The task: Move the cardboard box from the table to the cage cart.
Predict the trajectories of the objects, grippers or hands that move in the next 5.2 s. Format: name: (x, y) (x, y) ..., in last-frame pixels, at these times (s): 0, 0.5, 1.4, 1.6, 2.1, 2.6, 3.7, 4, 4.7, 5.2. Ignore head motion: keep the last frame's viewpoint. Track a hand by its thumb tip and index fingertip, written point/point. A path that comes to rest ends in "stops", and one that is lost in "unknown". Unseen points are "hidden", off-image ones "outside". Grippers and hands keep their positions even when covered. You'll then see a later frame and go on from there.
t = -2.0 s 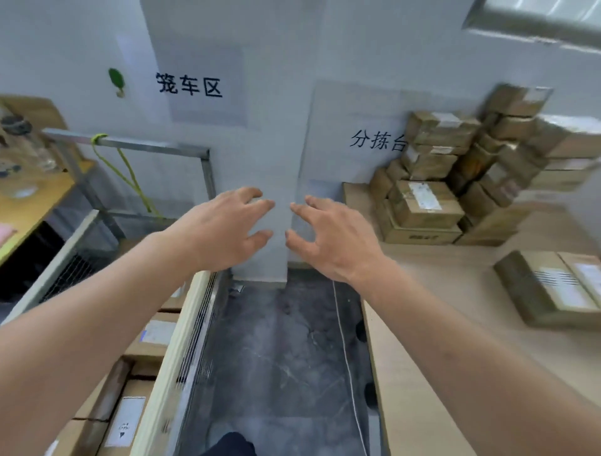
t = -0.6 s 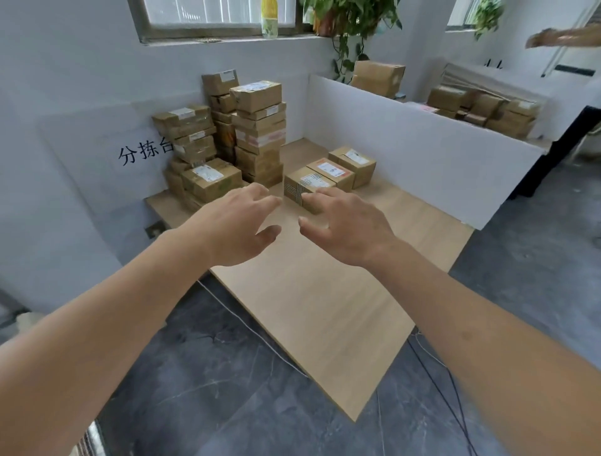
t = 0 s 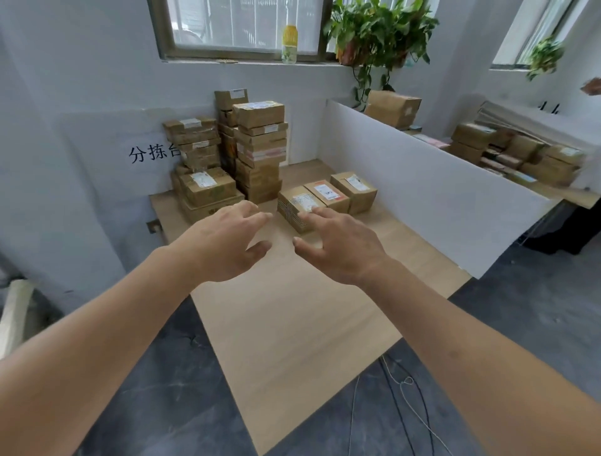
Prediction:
cardboard box with green-striped tape: (299, 206) (299, 206) (299, 206) (299, 206) (299, 206) (300, 207) (327, 198) (351, 186) (310, 238) (165, 338)
left hand: (272, 240)/(275, 205) (295, 231)/(297, 203) (377, 200)/(366, 190) (368, 196)/(356, 188) (316, 200)/(308, 198) (302, 215)/(295, 208) (339, 204)/(327, 189) (375, 192)/(358, 172) (351, 251)/(317, 226) (186, 369)/(133, 345)
right hand: (294, 237)/(301, 208) (313, 229)/(319, 206) (395, 197)/(386, 185) (384, 195)/(376, 185) (324, 197)/(320, 194) (309, 209)/(307, 208) (350, 195)/(345, 182) (386, 183)/(377, 166) (361, 237)/(343, 208) (202, 341)/(184, 304)

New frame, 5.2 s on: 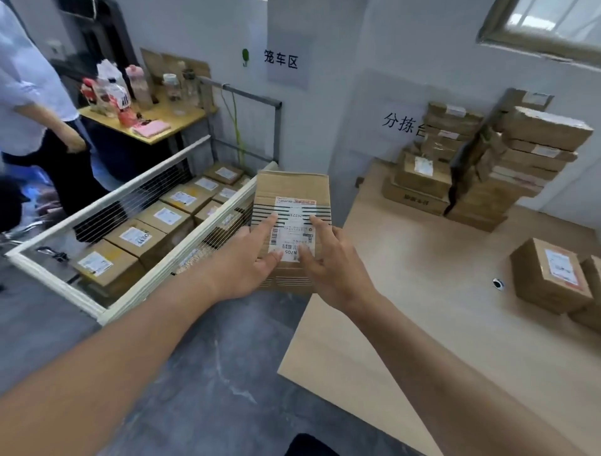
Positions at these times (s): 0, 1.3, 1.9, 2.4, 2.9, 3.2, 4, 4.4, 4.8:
cardboard box with green-striped tape: (292, 229) (172, 172) (178, 191) (192, 216) (196, 226) stops
left hand: (281, 248)/(273, 209) (167, 176)/(163, 164) (175, 192)/(169, 192) (188, 218)/(184, 219) (202, 233)/(191, 227) (204, 237)/(191, 232) (198, 241)/(189, 233) (193, 234)/(187, 229) (181, 210)/(178, 206)
right hand: (302, 241)/(315, 213) (176, 172)/(185, 163) (182, 185)/(184, 184) (192, 209)/(191, 207) (211, 225)/(189, 216) (212, 226)/(190, 223) (206, 231)/(193, 226) (200, 226)/(191, 223) (183, 201)/(185, 201)

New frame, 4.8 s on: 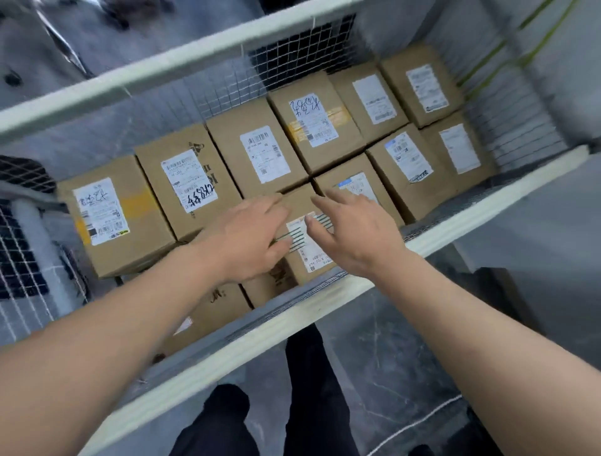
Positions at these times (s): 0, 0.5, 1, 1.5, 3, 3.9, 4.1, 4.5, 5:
left hand: (292, 236)/(291, 199) (377, 370)/(420, 189) unknown
right hand: (309, 216)/(314, 196) (523, 403)/(501, 233) unknown

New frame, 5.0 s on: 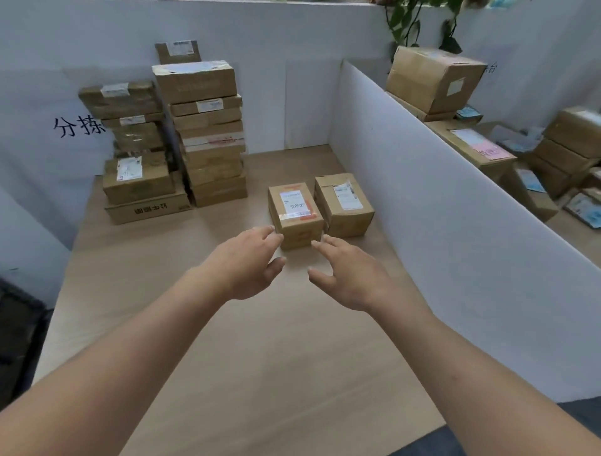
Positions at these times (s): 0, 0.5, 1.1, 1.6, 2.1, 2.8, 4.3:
cardboard box with red print, marked 5082: (295, 212) (295, 212) (292, 205) (289, 220) (288, 224) (264, 205) outside
left hand: (284, 255)/(278, 238) (287, 222)/(281, 214) (293, 225)/(288, 211) (289, 229)/(284, 217) (283, 238)/(276, 217) (256, 232)/(238, 191) outside
right hand: (309, 266)/(313, 235) (305, 221)/(305, 207) (300, 218)/(301, 214) (300, 226)/(303, 211) (293, 239)/(303, 212) (269, 233)/(280, 181) outside

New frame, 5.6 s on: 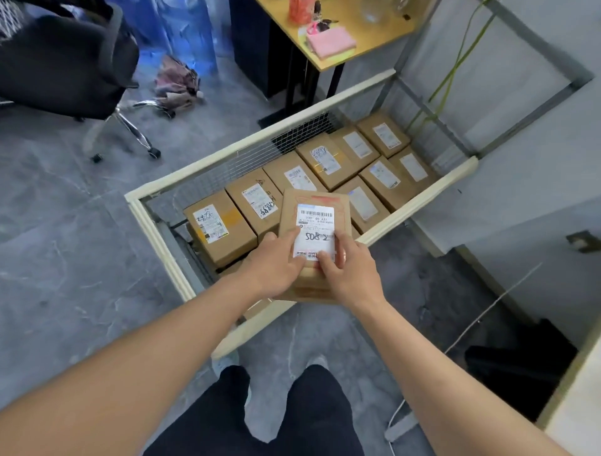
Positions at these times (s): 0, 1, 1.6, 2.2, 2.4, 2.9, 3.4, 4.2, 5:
cardboard box with red print, marked 5082: (315, 242) (297, 239) (298, 243) (299, 245) (298, 244) (299, 247) (299, 247) (299, 247) hidden
left hand: (304, 253)/(296, 223) (296, 248)/(287, 237) (304, 252)/(295, 245) (298, 257)/(290, 241) (297, 256)/(293, 240) (292, 234)/(294, 218) (308, 212)/(316, 188) unknown
right hand: (322, 249)/(333, 226) (306, 239)/(298, 228) (315, 253)/(294, 224) (315, 247)/(296, 230) (307, 247)/(296, 228) (300, 226)/(299, 217) (326, 214)/(338, 190) unknown

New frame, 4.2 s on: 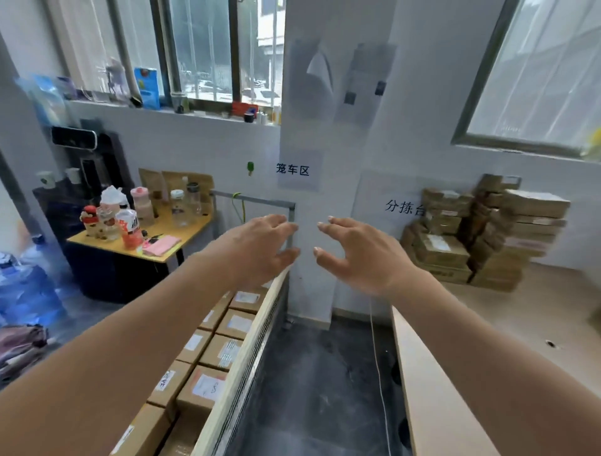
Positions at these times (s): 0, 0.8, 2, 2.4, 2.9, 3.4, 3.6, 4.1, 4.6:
left hand: (302, 247)/(301, 216) (473, 302)/(480, 270) outside outside outside outside outside outside outside
right hand: (312, 247)/(317, 217) (492, 304)/(504, 275) outside outside outside outside outside outside outside

